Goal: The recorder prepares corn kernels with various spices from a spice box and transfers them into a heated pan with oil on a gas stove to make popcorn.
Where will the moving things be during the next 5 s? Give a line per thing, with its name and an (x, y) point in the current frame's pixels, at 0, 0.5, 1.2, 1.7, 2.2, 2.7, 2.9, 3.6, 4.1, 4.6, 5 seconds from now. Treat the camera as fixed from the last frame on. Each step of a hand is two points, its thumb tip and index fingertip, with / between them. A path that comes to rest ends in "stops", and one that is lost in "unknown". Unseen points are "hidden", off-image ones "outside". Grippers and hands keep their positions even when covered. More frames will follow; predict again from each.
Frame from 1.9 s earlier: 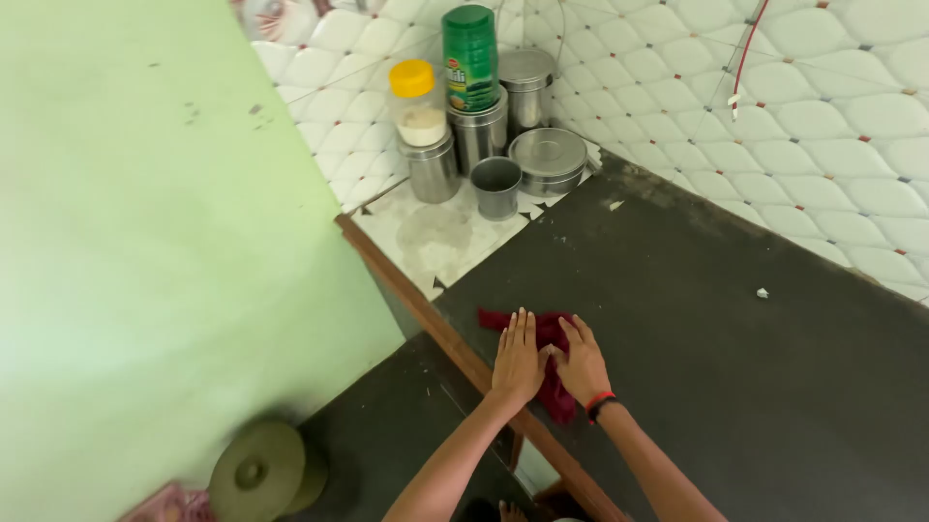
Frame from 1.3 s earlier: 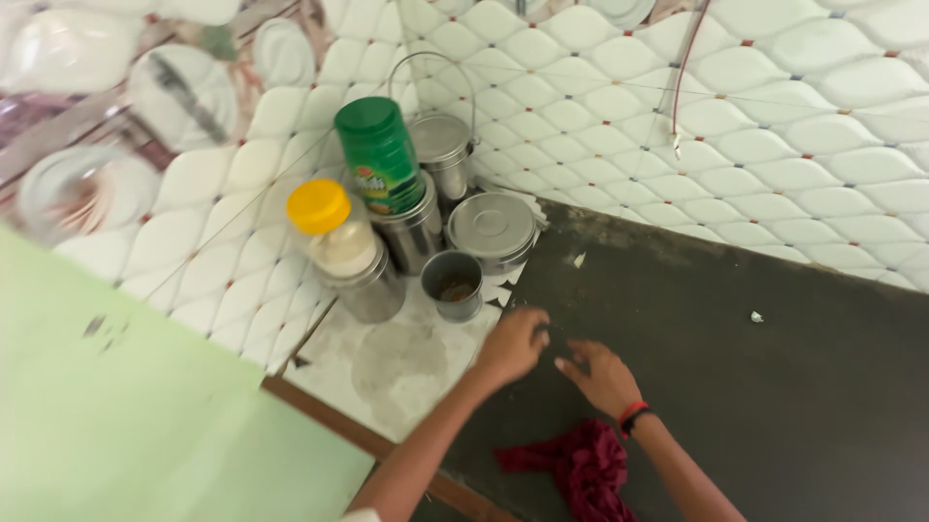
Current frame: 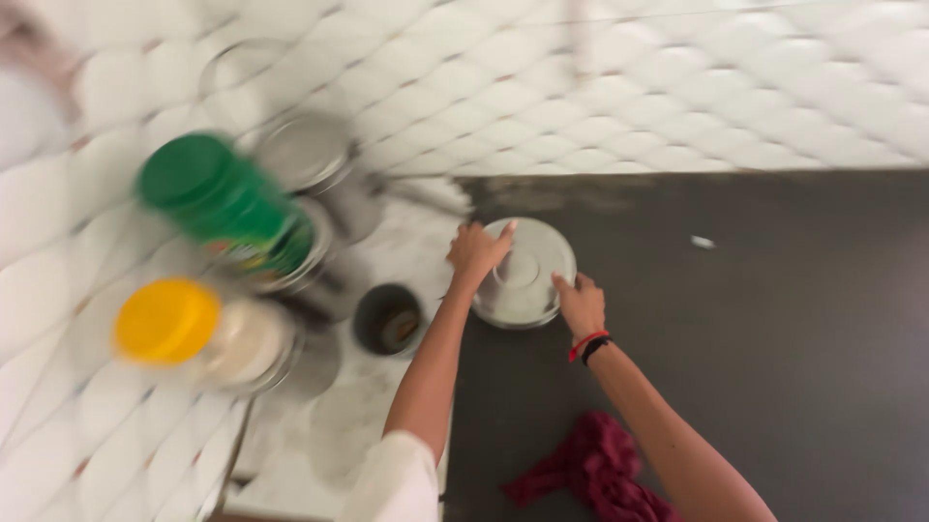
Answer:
round steel spice box: (521, 283) (797, 362) outside outside outside outside outside outside outside stops
steel spice box lid: (521, 268) (822, 350) outside outside outside outside outside outside outside outside (926, 372)
left hand: (515, 228)/(480, 233) (801, 290)/(744, 284) outside outside outside outside outside outside outside (847, 352)/(836, 348) (845, 342)/(828, 330)
right hand: (556, 274)/(572, 273) (868, 356)/(887, 361) outside outside outside outside outside outside outside outside outside

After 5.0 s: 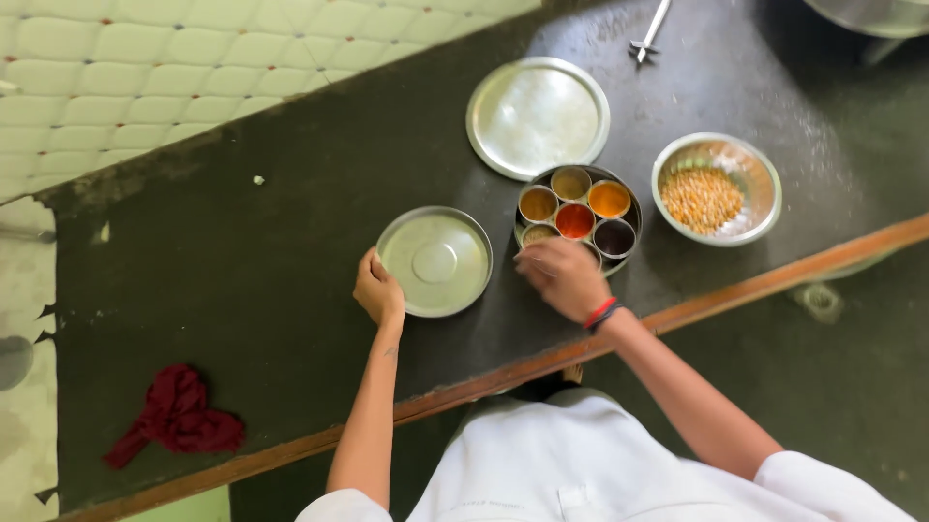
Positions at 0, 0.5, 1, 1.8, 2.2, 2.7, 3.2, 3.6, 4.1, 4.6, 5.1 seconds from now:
steel spice box lid: (433, 262) (436, 255) (460, 247) stops
clear jar of white powder: hidden hidden hidden outside outside outside outside outside (211, 352) (420, 287) (472, 309)
yellow jar lid: hidden hidden hidden outside outside outside outside outside (117, 391) (405, 308) (489, 322)
left hand: (375, 258)/(374, 250) (382, 255)/(378, 245) (445, 243)/(433, 230) (173, 400)/(154, 389) outside outside outside outside (227, 395)/(81, 379) (448, 334)/(359, 278) (483, 353)/(437, 295)
right hand: (532, 273)/(524, 263) (616, 229)/(621, 228) (610, 197)/(612, 200) (213, 350)/(207, 332) outside outside outside outside (123, 409)/(117, 325) (405, 339)/(397, 255) (498, 362)/(484, 274)

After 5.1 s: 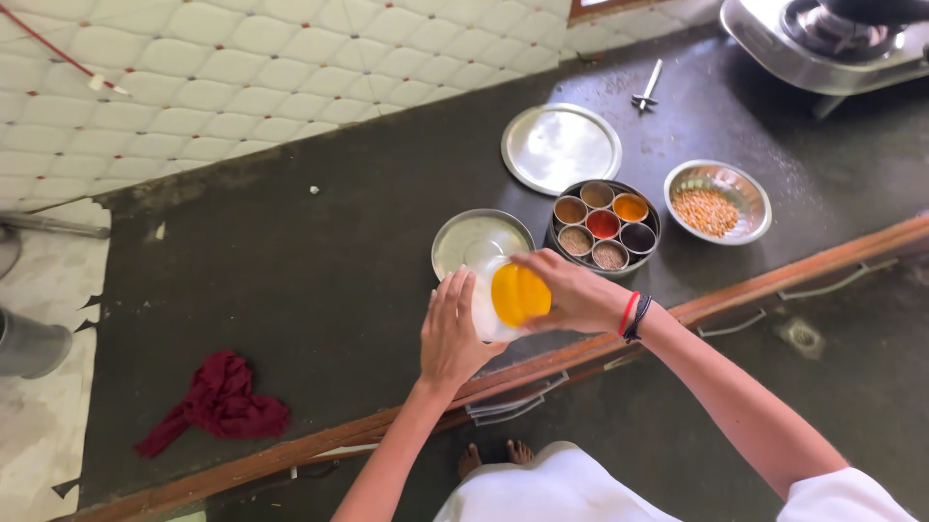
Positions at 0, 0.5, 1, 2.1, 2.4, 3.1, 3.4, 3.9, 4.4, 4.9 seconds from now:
clear jar of white powder: (493, 302) (507, 314) (599, 296) (657, 269) (657, 272) (650, 284) stops
yellow jar lid: (520, 293) (535, 306) (651, 280) (790, 214) (808, 210) (830, 214) stops
left hand: (507, 336)/(472, 273) (517, 347)/(489, 277) (624, 325)/(597, 254) (706, 298)/(653, 240) (703, 299)/(651, 243) (694, 315)/(650, 253) (697, 312)/(655, 254) (702, 310)/(666, 255) (700, 314)/(660, 258) (696, 310)/(657, 260)
right hand: (526, 331)/(511, 258) (531, 359)/(517, 282) (656, 321)/(623, 258) (773, 229)/(807, 196) (786, 214)/(811, 202) (674, 278)/(676, 281) (661, 286)/(645, 260) (665, 295)/(660, 282) (655, 283)/(655, 281) (695, 279)/(695, 276)

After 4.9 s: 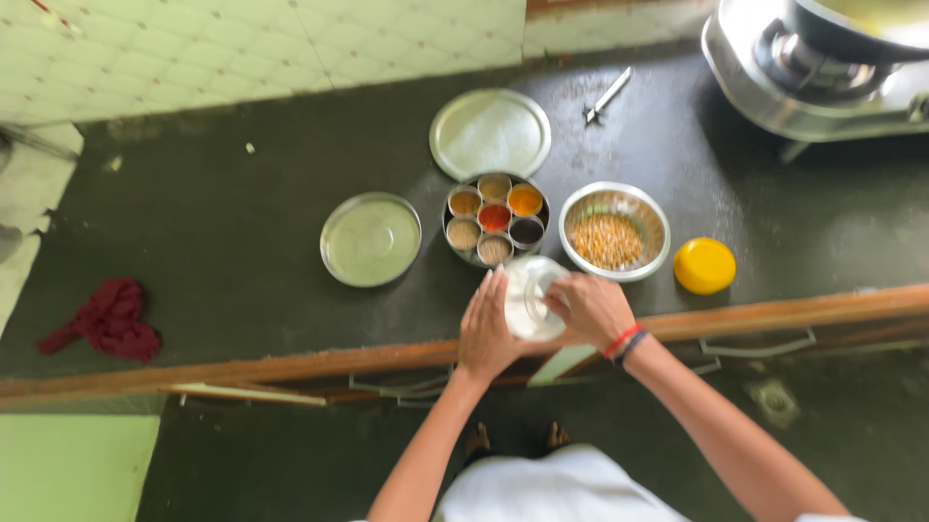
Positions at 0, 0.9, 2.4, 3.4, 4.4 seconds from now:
small steel spoon: hidden (560, 300) (556, 291) (605, 223) (552, 293)
right hand: (547, 305)/(551, 302) (552, 298)/(559, 298) (579, 283)/(585, 289) (634, 220)/(632, 226) (557, 288)/(565, 287)

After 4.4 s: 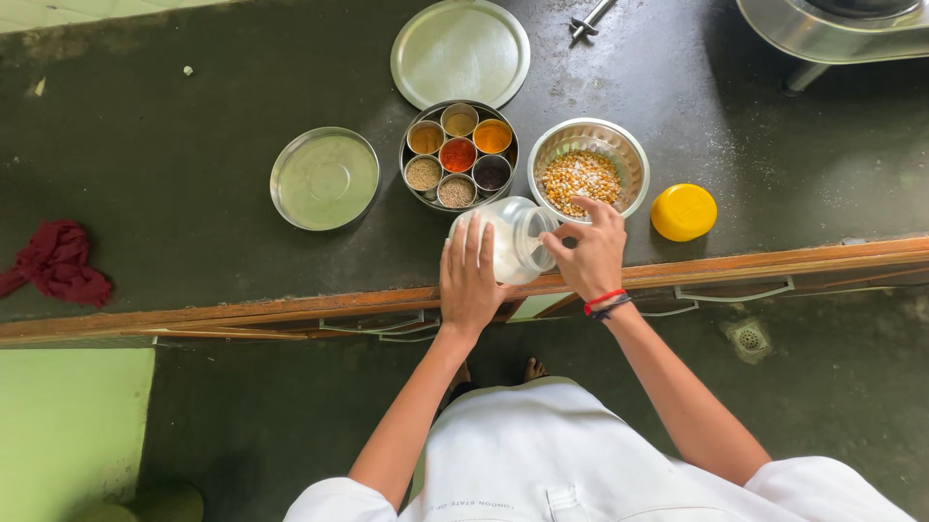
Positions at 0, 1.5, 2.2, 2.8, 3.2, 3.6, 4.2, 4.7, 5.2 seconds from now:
clear jar of white powder: (512, 241) (513, 237) (512, 239) (512, 236) (508, 236) (425, 243) (359, 225) stops
small steel spoon: (540, 242) (544, 231) (612, 174) (623, 140) (625, 155) (585, 144) (485, 160) stops
left hand: (519, 281)/(486, 224) (522, 276)/(475, 220) (524, 271)/(472, 219) (523, 269)/(469, 218) (524, 267)/(466, 218) (479, 264)/(388, 241) (468, 244)/(432, 221) (462, 215)/(425, 211) (458, 210)/(422, 198)
right hand: (545, 237)/(554, 236) (573, 227)/(578, 228) (650, 176)/(650, 169) (655, 142)/(653, 143) (657, 154)/(658, 155) (609, 146)/(617, 159) (501, 155)/(513, 161) stops

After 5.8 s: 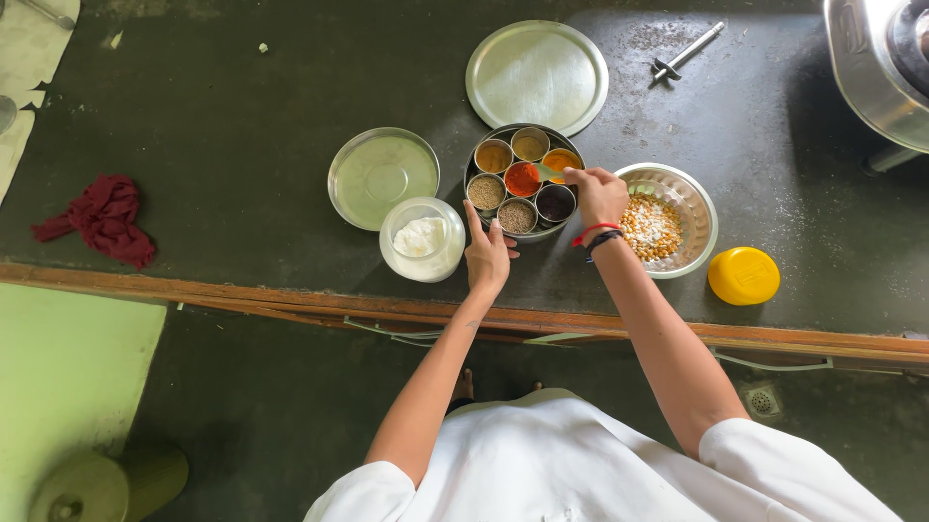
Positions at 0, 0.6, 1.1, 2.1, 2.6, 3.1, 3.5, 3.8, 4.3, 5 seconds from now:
small steel spoon: (546, 173) (661, 188) (659, 197) (663, 177) (533, 190) (537, 186) (601, 182) (651, 201) (666, 200) (670, 195)
right hand: (571, 170)/(575, 173) (694, 194)/(692, 196) (700, 206)/(700, 207) (682, 184)/(688, 199) (546, 184)/(558, 191) (557, 183)/(567, 190) (631, 183)/(636, 186) (679, 206)/(684, 213) (699, 208)/(702, 215) (692, 203)/(698, 214)

